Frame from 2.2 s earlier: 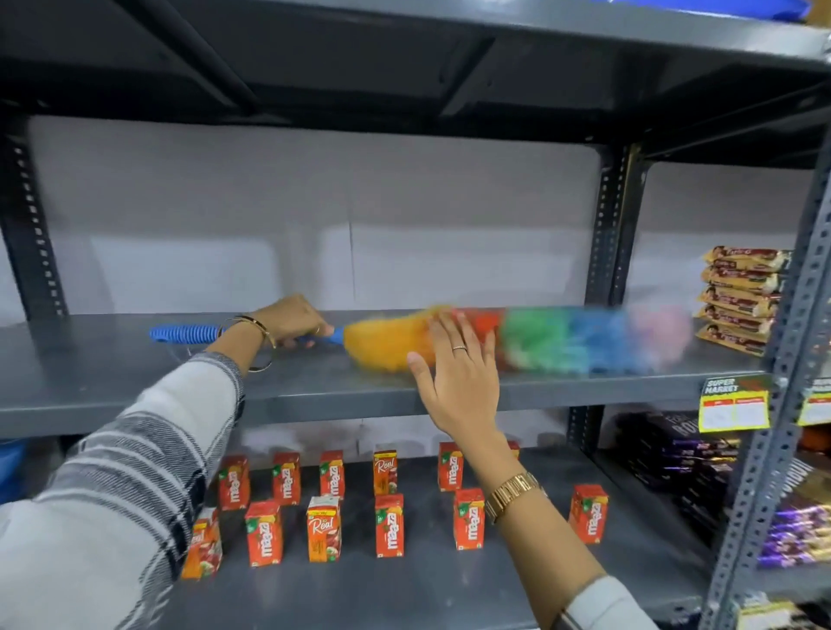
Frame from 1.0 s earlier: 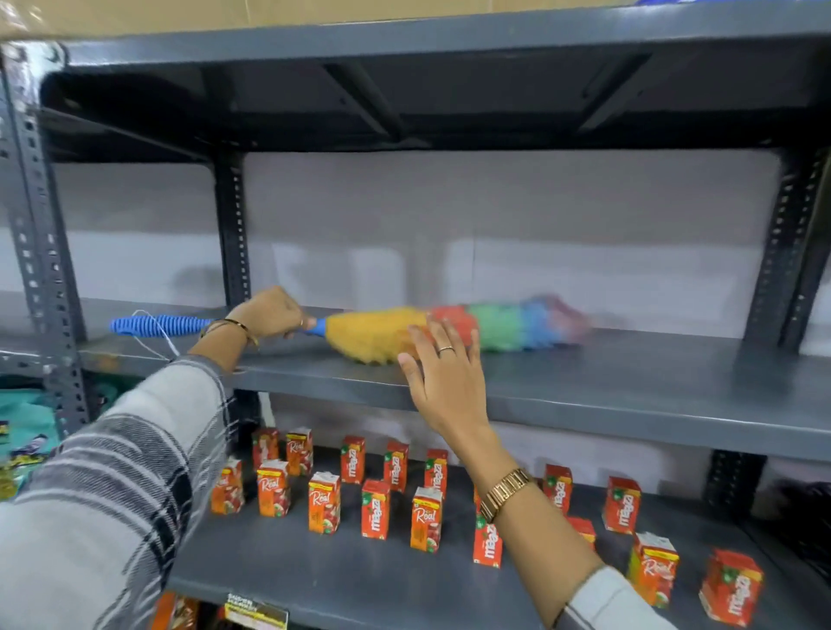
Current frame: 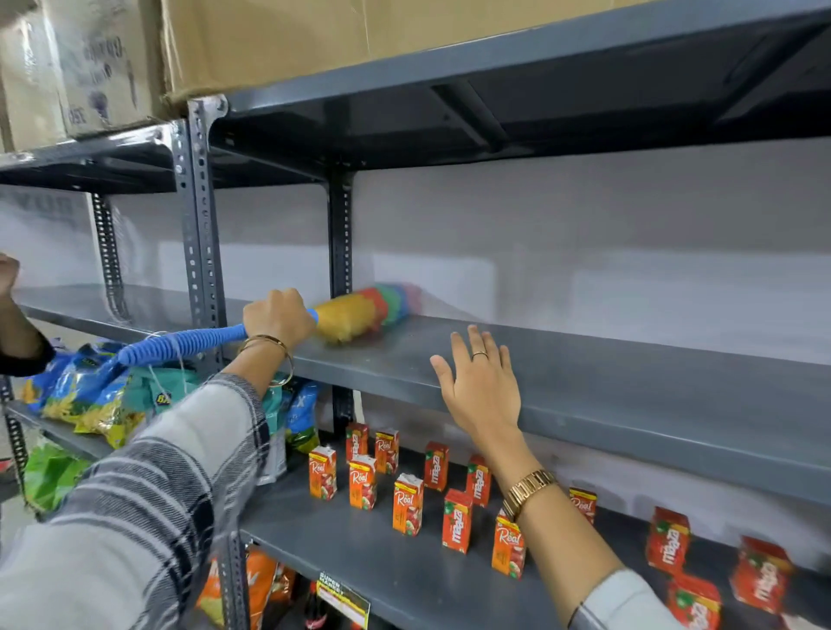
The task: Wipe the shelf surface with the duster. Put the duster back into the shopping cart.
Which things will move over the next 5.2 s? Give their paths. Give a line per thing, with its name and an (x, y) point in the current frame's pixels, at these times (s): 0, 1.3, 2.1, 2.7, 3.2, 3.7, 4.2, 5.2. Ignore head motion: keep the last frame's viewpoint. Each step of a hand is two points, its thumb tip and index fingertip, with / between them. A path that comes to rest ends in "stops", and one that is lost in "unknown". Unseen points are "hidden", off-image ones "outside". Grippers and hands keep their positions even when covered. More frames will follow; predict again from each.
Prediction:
rainbow duster with blue handle: (335, 320) (420, 350) (593, 384) (776, 371) (792, 405) (800, 415) outside outside
left hand: (301, 315)/(289, 316) (351, 362)/(349, 365) (503, 358)/(489, 375) (703, 352)/(696, 358) (694, 377)/(682, 381) (686, 369)/(679, 378) outside outside
right hand: (437, 356)/(458, 332) (457, 359)/(486, 332) (654, 386)/(708, 366) (817, 443)/outside (800, 442)/outside outside outside unknown

